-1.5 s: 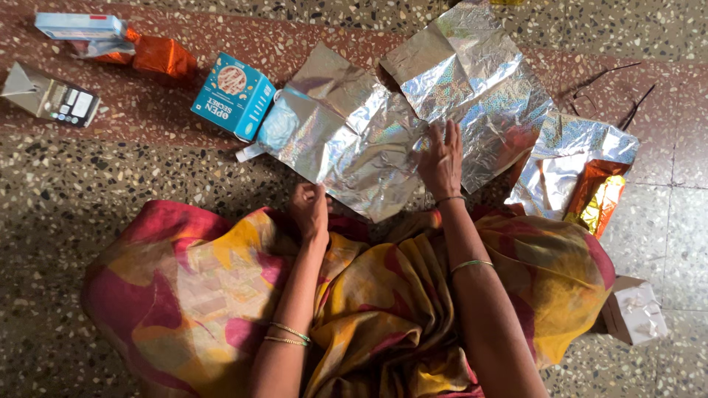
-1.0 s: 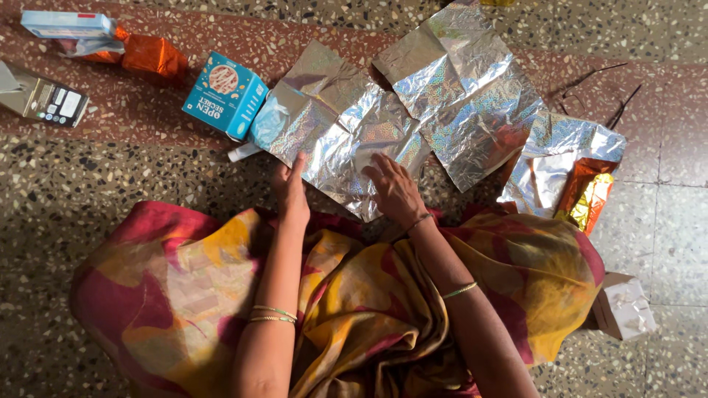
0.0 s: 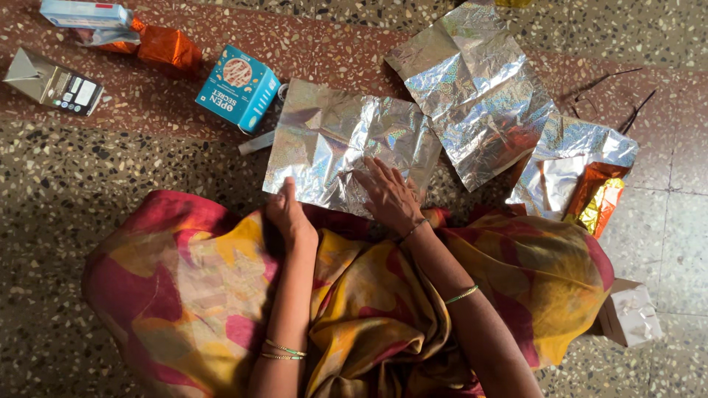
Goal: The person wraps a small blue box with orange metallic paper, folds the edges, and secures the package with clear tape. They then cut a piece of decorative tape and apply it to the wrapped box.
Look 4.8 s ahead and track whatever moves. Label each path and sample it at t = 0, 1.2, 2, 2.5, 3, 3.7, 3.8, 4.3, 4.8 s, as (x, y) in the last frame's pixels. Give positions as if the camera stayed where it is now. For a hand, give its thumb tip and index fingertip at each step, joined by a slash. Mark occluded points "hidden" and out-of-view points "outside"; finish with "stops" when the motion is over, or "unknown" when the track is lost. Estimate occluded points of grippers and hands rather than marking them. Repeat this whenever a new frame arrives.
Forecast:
small blue Open Secret box: (238, 88) (232, 78) (349, 134) (349, 146) (349, 146) (349, 146) (349, 146) (355, 161) (353, 159)
left hand: (286, 177)/(292, 192) (251, 101)/(201, 79) (363, 170)/(321, 137) (307, 136)/(278, 123) (279, 152)/(267, 148) (330, 182)/(322, 176) (336, 191)/(329, 183) (341, 205)/(341, 192) (353, 209)/(350, 186)
right hand: (368, 204)/(356, 171) (404, 195)/(406, 167) (406, 186)/(413, 164) (420, 186)/(433, 172) (411, 184)/(433, 168) (392, 175)/(400, 151) (385, 178)/(391, 155) (371, 189)/(370, 170) (363, 204)/(363, 181)

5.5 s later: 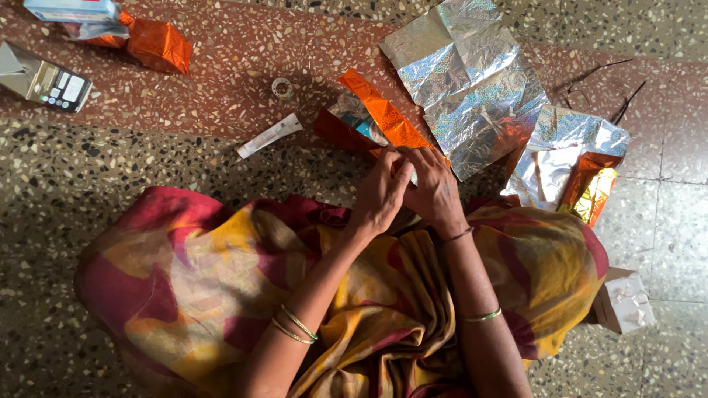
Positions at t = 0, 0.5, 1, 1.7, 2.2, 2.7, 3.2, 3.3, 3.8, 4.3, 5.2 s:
small blue Open Secret box: (376, 138) (375, 136) (368, 139) (370, 132) (375, 136) (363, 137) (349, 149) (348, 149) (378, 157) (397, 144) (359, 168)
orange metallic wrapping paper with silver back: (374, 130) (374, 132) (369, 132) (373, 130) (372, 129) (369, 134) (361, 144) (360, 143) (375, 143) (376, 139) (346, 169)
left hand: (409, 164)/(403, 154) (318, 140)/(314, 122) (319, 149)/(320, 126) (327, 105)/(315, 109) (331, 106)/(330, 111) (324, 135)/(325, 141) (312, 166)/(304, 170) (303, 165)/(299, 166) (362, 191)/(374, 137) (358, 163)/(356, 155) (337, 186)/(334, 180)
right hand: (401, 176)/(403, 149) (401, 164)/(402, 161) (399, 165)/(400, 160) (400, 165)/(400, 159) (384, 169)/(402, 144) (400, 160)/(400, 150) (402, 165)/(402, 153) (402, 164)/(404, 156) (407, 163)/(407, 153) (434, 143)/(434, 133) (402, 173)/(403, 169)

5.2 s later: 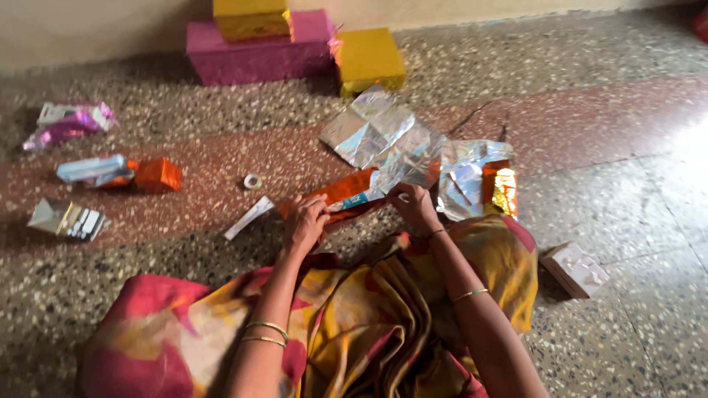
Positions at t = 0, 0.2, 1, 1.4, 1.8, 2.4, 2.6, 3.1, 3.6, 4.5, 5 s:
small blue Open Secret box: (346, 202) (343, 202) (358, 188) (355, 185) (357, 185) (363, 174) (363, 173) (365, 172) (363, 170) (365, 175) (368, 170)
orange metallic wrapping paper with silver back: (335, 199) (334, 200) (348, 183) (349, 178) (355, 180) (354, 173) (355, 164) (353, 160) (357, 177) (364, 182) (368, 179)
left hand: (328, 216)/(323, 211) (327, 220)/(322, 215) (340, 204)/(336, 197) (341, 197)/(337, 196) (322, 197)/(300, 177) (315, 224)/(319, 221) (303, 213)/(301, 217) (302, 129)/(287, 120) (305, 166)/(303, 162) (340, 166)/(328, 145) (342, 172)/(339, 155)
right hand: (390, 198)/(391, 194) (387, 199)/(388, 196) (356, 233)/(345, 215) (357, 241)/(350, 198) (360, 234)/(359, 190) (359, 236)/(356, 192) (358, 236)/(356, 192) (358, 233)/(358, 190) (363, 229)/(357, 190) stops

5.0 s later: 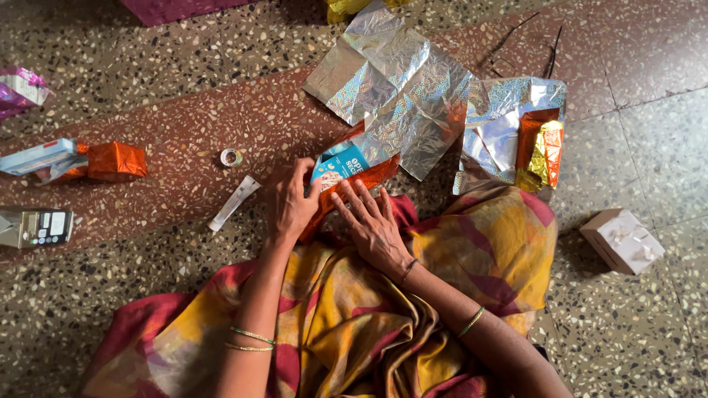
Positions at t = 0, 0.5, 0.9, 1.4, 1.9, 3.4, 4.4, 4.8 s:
small blue Open Secret box: (341, 169) (344, 172) hidden hidden hidden hidden (323, 177) (318, 179)
orange metallic wrapping paper with silver back: (343, 177) (340, 172) (339, 176) (330, 178) (325, 178) (326, 181) (313, 174) (298, 163)
left hand: (317, 177)/(310, 162) (327, 168)/(326, 161) (324, 186)/(329, 179) (331, 212)/(328, 181) (318, 208)/(326, 186) (342, 223)/(320, 193) (317, 217)/(308, 209) (311, 222)/(309, 215)
right hand: (355, 225)/(335, 193) (353, 225)/(334, 192) (351, 225)/(334, 193) (345, 223)/(337, 186) (368, 202)/(361, 163) (359, 197)/(346, 170) (354, 187)/(346, 169) (347, 193)/(314, 148)

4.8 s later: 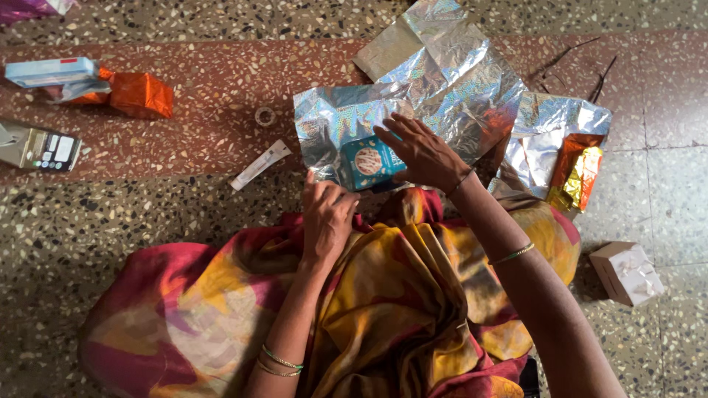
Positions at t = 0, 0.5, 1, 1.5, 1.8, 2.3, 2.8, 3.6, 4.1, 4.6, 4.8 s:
small blue Open Secret box: (373, 159) (370, 155) (369, 147) (376, 144) stops
orange metallic wrapping paper with silver back: (356, 138) (349, 137) (352, 138) (355, 123) (371, 130) stops
left hand: (357, 202)/(357, 195) (356, 205)/(357, 201) (356, 207)/(361, 206) (357, 173)/(352, 170) (355, 164)/(349, 163) (349, 159)/(343, 160) (336, 189)/(322, 179) (304, 167)/(310, 171) (394, 202)/(375, 170) (369, 182)/(361, 146) (364, 184)/(356, 156)
right hand: (396, 179)/(375, 125) (390, 174)/(373, 124) (386, 173)/(372, 118) (426, 201)/(424, 151) (430, 152)/(429, 151) (421, 165)/(419, 162) (423, 156)/(421, 156) (420, 153)/(420, 155) (424, 151)/(421, 153) stops

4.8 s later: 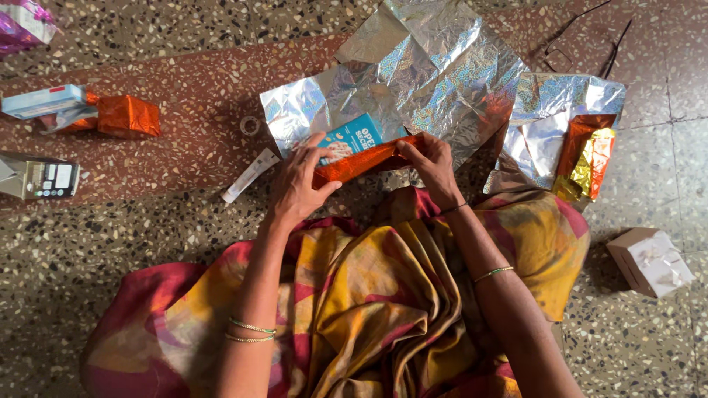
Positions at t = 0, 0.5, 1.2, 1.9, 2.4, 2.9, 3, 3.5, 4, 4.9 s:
small blue Open Secret box: (351, 142) (352, 146) (346, 151) (344, 153) (346, 155) (348, 155) stops
orange metallic wrapping paper with silver back: (340, 127) (338, 135) (335, 140) (337, 138) (341, 139) (342, 141) (340, 142) (342, 144) (347, 141) (333, 165)
left hand: (338, 183)/(327, 155) (334, 176)/(328, 166) (328, 176)/(325, 150) (305, 201)/(308, 195) (299, 198)/(291, 182) (346, 165)/(337, 132) (348, 166)/(347, 135) (345, 176)/(350, 139) (349, 174)/(352, 140) (348, 170)/(352, 136)
right hand: (402, 144)/(401, 146) (403, 139)/(403, 142) (351, 214)/(336, 176) (349, 208)/(334, 174) (349, 205)/(334, 172) (348, 209)/(342, 180) (351, 207)/(342, 180) (350, 213)/(334, 189) (366, 101)/(360, 69) (365, 142)/(363, 141)

